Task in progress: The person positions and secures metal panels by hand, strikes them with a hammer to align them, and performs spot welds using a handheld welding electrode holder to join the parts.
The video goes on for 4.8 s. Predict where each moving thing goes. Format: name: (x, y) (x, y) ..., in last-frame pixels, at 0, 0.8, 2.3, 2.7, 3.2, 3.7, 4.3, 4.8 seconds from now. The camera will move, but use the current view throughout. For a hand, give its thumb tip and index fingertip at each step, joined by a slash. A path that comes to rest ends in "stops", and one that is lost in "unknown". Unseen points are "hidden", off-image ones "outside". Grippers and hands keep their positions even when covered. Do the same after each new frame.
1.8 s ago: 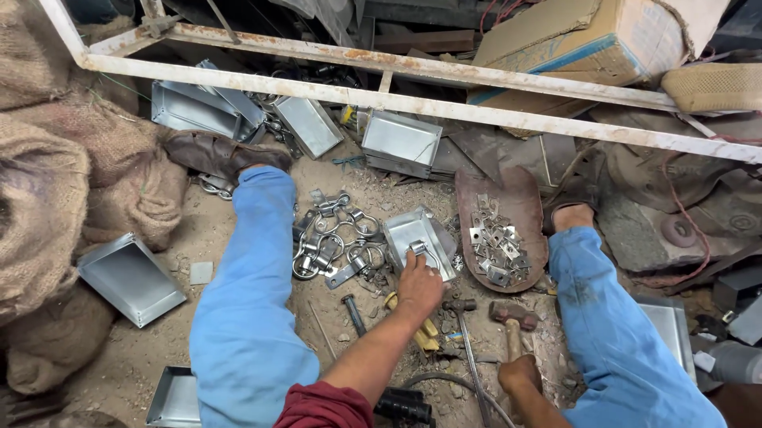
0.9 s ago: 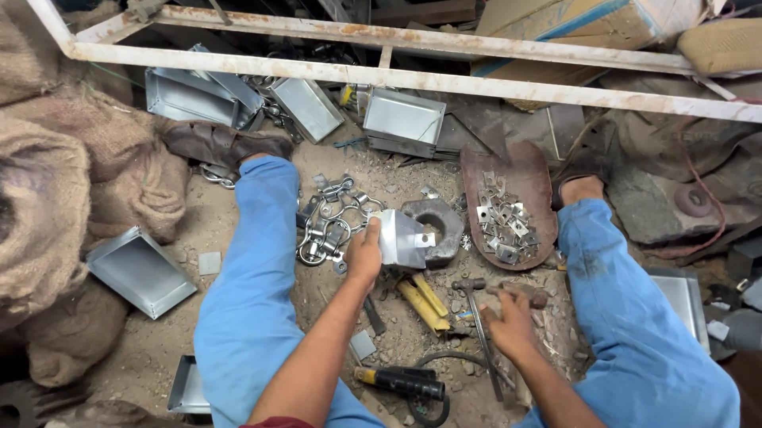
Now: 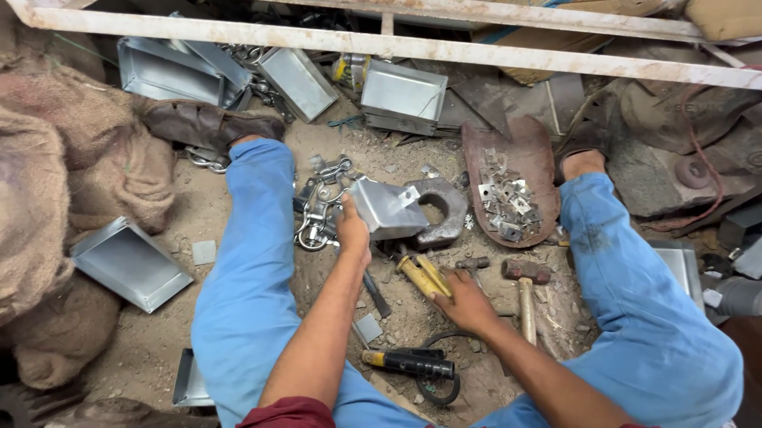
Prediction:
galvanized metal box with latch tab: (388, 209) (391, 202) (418, 189) (409, 191) (411, 189) stops
yellow and black welding electrode holder: (407, 363) (399, 363) (533, 280) (524, 282) (509, 281) stops
left hand: (344, 195)/(358, 201) (344, 186)/(364, 192) (385, 169)/(401, 185) (373, 165)/(382, 181) (374, 163)/(383, 183) stops
right hand: (435, 296)/(446, 270) (429, 374)/(410, 348) (532, 300)/(532, 281) (524, 305)/(528, 279) (512, 304)/(522, 277) (511, 307)/(521, 279) (514, 305)/(526, 280) (511, 307)/(519, 288)

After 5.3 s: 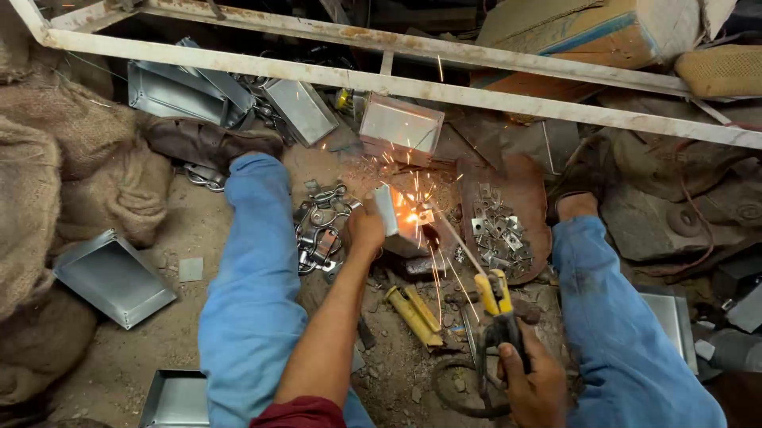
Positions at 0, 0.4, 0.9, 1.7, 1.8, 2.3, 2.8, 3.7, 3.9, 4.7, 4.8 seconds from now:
galvanized metal box with latch tab: (401, 220) (401, 221) (402, 220) (391, 235) stops
yellow and black welding electrode holder: (502, 323) (497, 325) (493, 327) (517, 333) (514, 339) (473, 337) (472, 336) (481, 341) (481, 341) (471, 338) (471, 337)
left hand: (369, 194)/(372, 214) (368, 194)/(370, 212) (382, 209)/(370, 196) (346, 217)/(364, 225) (336, 231)/(355, 230) stops
right hand: (503, 342)/(507, 320) (498, 346)/(506, 322) (496, 350)/(502, 324) (517, 356)/(520, 328) (515, 365)/(517, 336) (473, 360)/(483, 333) (474, 361)/(479, 335) (482, 364)/(489, 341) (484, 366)/(492, 338) (472, 360)/(481, 333) (471, 359)/(480, 335)

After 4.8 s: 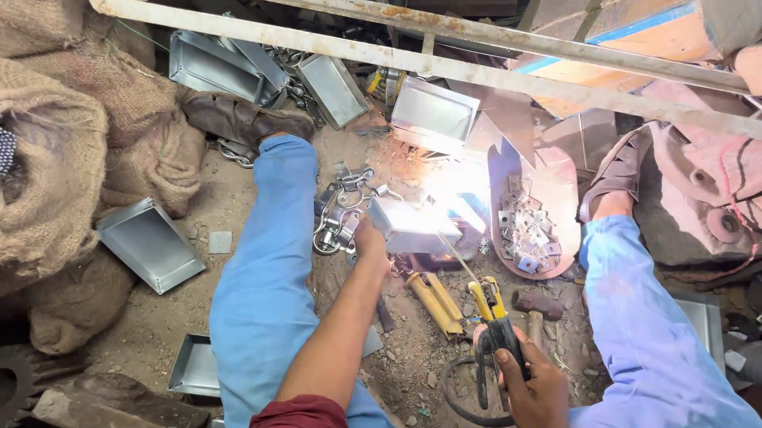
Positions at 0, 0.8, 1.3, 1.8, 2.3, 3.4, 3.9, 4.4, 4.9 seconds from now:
yellow and black welding electrode holder: (498, 327) (546, 331) (529, 333) (514, 325) (510, 326) stops
left hand: (363, 217)/(376, 217) (379, 207)/(394, 218) (398, 231)/(398, 229) (394, 240)/(393, 239) (393, 241)/(398, 241) stops
right hand: (497, 348)/(507, 325) (544, 352)/(547, 328) (528, 357)/(538, 332) (510, 349)/(526, 322) (511, 354)/(526, 324) (505, 350)/(520, 322) stops

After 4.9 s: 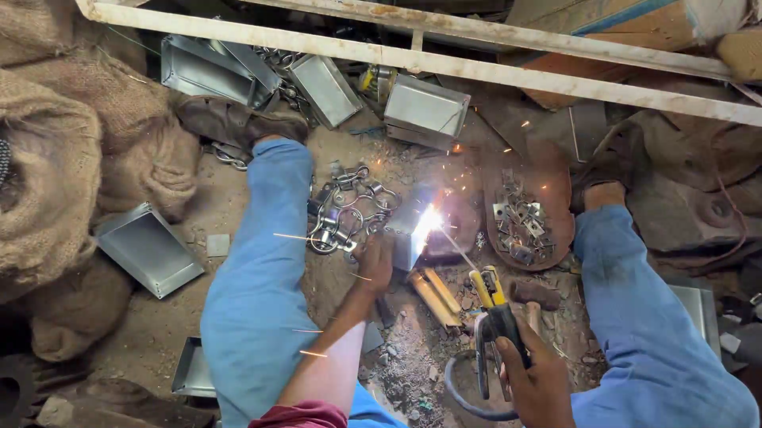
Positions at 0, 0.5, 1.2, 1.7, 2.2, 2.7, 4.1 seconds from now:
galvanized metal box with latch tab: (413, 225) (413, 223) (415, 219) (407, 242) (396, 241) (396, 246) (426, 229)
yellow and black welding electrode holder: (499, 316) (514, 315) (550, 316) (539, 316) (523, 319) (487, 307) (508, 300)
left hand: (390, 243)/(391, 235) (389, 235)/(391, 235) (361, 210)/(380, 206) (374, 227)/(372, 239) (357, 240)/(366, 248) (352, 231)/(359, 249) (382, 217)/(392, 228)
right hand: (499, 341)/(513, 318) (513, 339)/(526, 308) (547, 333)/(545, 313) (538, 334)/(532, 317) (522, 340)/(523, 316) (492, 326)/(483, 308) (511, 318)/(504, 302)

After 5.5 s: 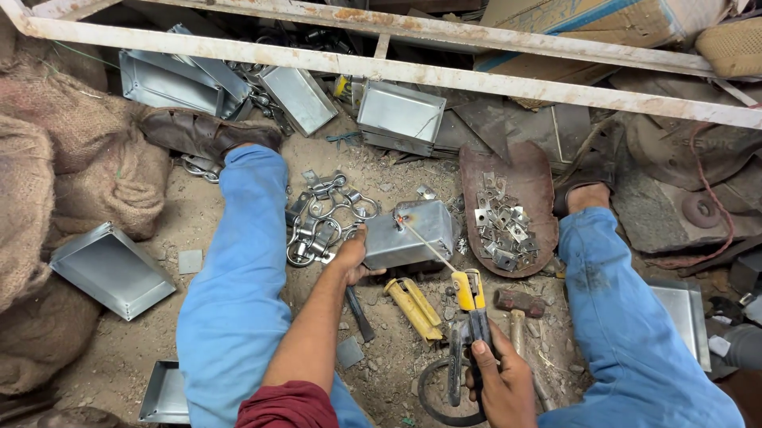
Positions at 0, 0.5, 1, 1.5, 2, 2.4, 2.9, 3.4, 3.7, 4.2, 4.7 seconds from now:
yellow and black welding electrode holder: (475, 320) (472, 323) (458, 333) (475, 319) (472, 320) (471, 321) (478, 320) (472, 318) (472, 318) (521, 313) (531, 313)
right hand: (476, 341)/(478, 317) (472, 343)/(479, 320) (470, 355)/(482, 331) (475, 344)/(483, 314) (473, 349)/(482, 319) (473, 350)/(481, 320) (478, 344)/(485, 316) (473, 344)/(479, 315) (475, 346)/(481, 319) (515, 334)/(523, 305) (524, 332)/(530, 309)

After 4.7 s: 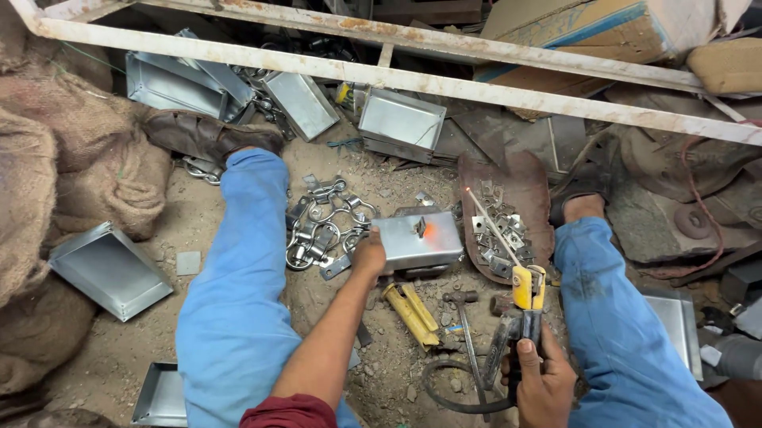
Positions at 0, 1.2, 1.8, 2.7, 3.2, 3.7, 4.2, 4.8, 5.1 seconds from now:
yellow and black welding electrode holder: (529, 320) (492, 314) (493, 310) (490, 314) (501, 314) (498, 316) (521, 310) (628, 326) (615, 327)
left hand: (374, 227)/(383, 244) (485, 364)/(474, 331) (478, 361)/(471, 330) (478, 365)/(473, 325) (481, 362)/(481, 328) (481, 361)/(477, 339) (408, 307)/(405, 299) (498, 267)/(495, 258) (493, 220)/(491, 217)
right hand: (522, 338)/(528, 316) (492, 334)/(506, 308) (492, 331)/(504, 305) (490, 336)/(502, 308) (500, 331)/(509, 305) (498, 333)/(502, 311) (505, 332)/(515, 310) (616, 342)/(610, 330) (602, 348)/(602, 331)

